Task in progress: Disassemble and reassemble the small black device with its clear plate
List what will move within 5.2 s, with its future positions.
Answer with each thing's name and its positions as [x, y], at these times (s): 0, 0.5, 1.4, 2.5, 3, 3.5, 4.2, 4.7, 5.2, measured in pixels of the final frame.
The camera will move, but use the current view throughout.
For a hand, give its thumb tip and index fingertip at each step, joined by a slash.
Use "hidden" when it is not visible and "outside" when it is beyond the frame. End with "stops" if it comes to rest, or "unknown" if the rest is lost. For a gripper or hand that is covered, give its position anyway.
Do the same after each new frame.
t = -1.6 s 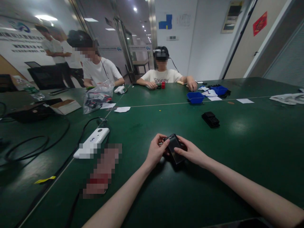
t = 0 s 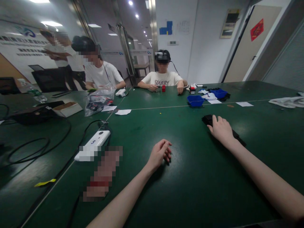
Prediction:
small black device: [208, 120] [207, 120] [175, 148] [175, 158] [176, 158] [176, 158] [176, 158] stops
clear plastic plate: hidden hidden [210, 125] [206, 125] [187, 136] [185, 139] [191, 146] [178, 152] [177, 155]
left hand: [170, 142]/[172, 146] [170, 142]/[172, 147] [167, 140]/[167, 139] [170, 144]/[170, 145] [170, 143]/[170, 146] [170, 143]/[170, 146] [171, 144]/[170, 146] stops
right hand: [208, 124]/[213, 116] [208, 123]/[210, 116] [180, 144]/[175, 145] [197, 132]/[203, 125] [184, 143]/[186, 139] [184, 144]/[184, 138] [189, 140]/[183, 134] [176, 148]/[176, 138] [174, 151]/[174, 142]

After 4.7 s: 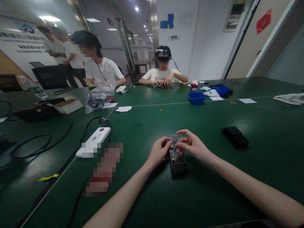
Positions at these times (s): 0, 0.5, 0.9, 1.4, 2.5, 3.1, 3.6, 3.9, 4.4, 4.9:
small black device: [235, 137] [235, 137] [235, 137] [235, 137] [235, 137] [235, 137] [235, 137] [231, 134] [225, 128] [181, 148]
small black device: [178, 158] [178, 157] [178, 157] [178, 157] [200, 121] [209, 118] stops
clear plastic plate: [179, 149] [177, 152] [178, 154] [178, 155] [196, 122] hidden hidden hidden hidden hidden
left hand: [174, 142]/[174, 144] [173, 141]/[173, 144] [173, 141]/[172, 144] [173, 142]/[172, 144] [168, 138]/[167, 137] [170, 139]/[169, 139] [170, 139]/[170, 140] [170, 139]/[170, 140] [171, 139]/[170, 141] [171, 140]/[173, 137]
right hand: [176, 145]/[176, 135] [175, 148]/[175, 139] [177, 148]/[175, 140] [176, 150]/[174, 141] [200, 127]/[201, 119] [211, 124]/[208, 119] [212, 124]/[213, 115] [227, 133]/[227, 133] [215, 120]/[219, 117] [182, 137]/[179, 138]

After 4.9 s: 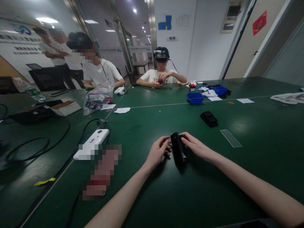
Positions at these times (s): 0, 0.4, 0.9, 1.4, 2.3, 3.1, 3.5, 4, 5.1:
small black device: [178, 149] [175, 154] [176, 157] stops
clear plastic plate: [231, 138] [231, 138] [231, 138] [231, 138] hidden [176, 153] stops
left hand: [170, 141]/[171, 138] [170, 141]/[170, 142] [170, 143]/[169, 144] [170, 143]/[169, 144] [170, 143]/[169, 144] [171, 142]/[169, 145] [171, 142]/[169, 145] [171, 142]/[169, 144] [172, 143]/[167, 143]
right hand: [180, 138]/[178, 139] [178, 143]/[175, 145] [181, 144]/[176, 146] [207, 128]/[211, 129] [189, 141]/[186, 141] [175, 146]/[174, 137] [175, 148]/[173, 137] [176, 149]/[172, 140] [173, 147]/[171, 143]

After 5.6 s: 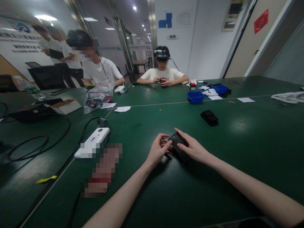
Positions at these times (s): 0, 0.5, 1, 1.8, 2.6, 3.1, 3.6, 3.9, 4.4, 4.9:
small black device: [180, 146] [214, 124] [220, 129] [227, 134] stops
small black device: [209, 117] [209, 117] [209, 117] [209, 117] [195, 119] [170, 147] [171, 149] [173, 152] [174, 156] [175, 154]
clear plastic plate: [179, 145] hidden hidden hidden hidden [210, 120] [210, 120] [210, 120] [210, 120] [191, 127]
left hand: [173, 141]/[169, 138] [171, 139]/[169, 141] [171, 140]/[170, 142] [172, 141]/[171, 143] [171, 141]/[171, 142] [165, 137]/[167, 135] [165, 135]/[167, 139] [169, 137]/[168, 144] [171, 139]/[170, 147] [169, 138]/[170, 145]
right hand: [179, 144]/[174, 128] [212, 130]/[206, 123] [218, 130]/[215, 128] [210, 129]/[212, 124] [198, 122]/[201, 115] [177, 144]/[172, 141] [176, 146]/[170, 144] [191, 131]/[188, 129] [196, 128]/[202, 121] [190, 135]/[188, 129]

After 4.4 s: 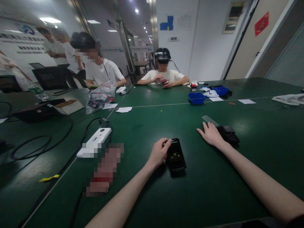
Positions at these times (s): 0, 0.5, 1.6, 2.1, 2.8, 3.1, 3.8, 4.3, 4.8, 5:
clear plastic plate: [209, 121] [192, 128] [181, 140] [183, 143] [182, 144] [177, 149] [177, 151] [176, 154] stops
right hand: [197, 129]/[203, 122] [191, 136]/[189, 130] [183, 146]/[181, 142] [186, 147]/[181, 141] [181, 142]/[181, 129] [176, 148]/[176, 136] [175, 150]/[174, 138] [176, 152]/[173, 140] stops

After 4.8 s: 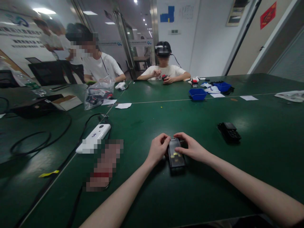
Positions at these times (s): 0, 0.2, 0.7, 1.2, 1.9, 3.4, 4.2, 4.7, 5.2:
small black device: [229, 132] [229, 132] [229, 132] [229, 132] [229, 132] [175, 151] [177, 153] stops
small black device: [176, 155] [176, 153] [176, 145] [205, 115] [207, 113] stops
clear plastic plate: [176, 153] [176, 151] [176, 144] [203, 115] hidden [232, 136] [232, 136] hidden hidden
left hand: [171, 138]/[170, 143] [171, 138]/[169, 142] [170, 134]/[168, 136] [169, 134]/[168, 134] [169, 135]/[170, 137] [171, 137]/[172, 138] [171, 139]/[170, 140] stops
right hand: [175, 150]/[172, 138] [174, 148]/[173, 136] [176, 145]/[172, 130] [206, 119]/[204, 115] [204, 117]/[203, 113] [180, 138]/[179, 141] [204, 129]/[206, 128] [213, 129]/[213, 130] [187, 141]/[184, 138]

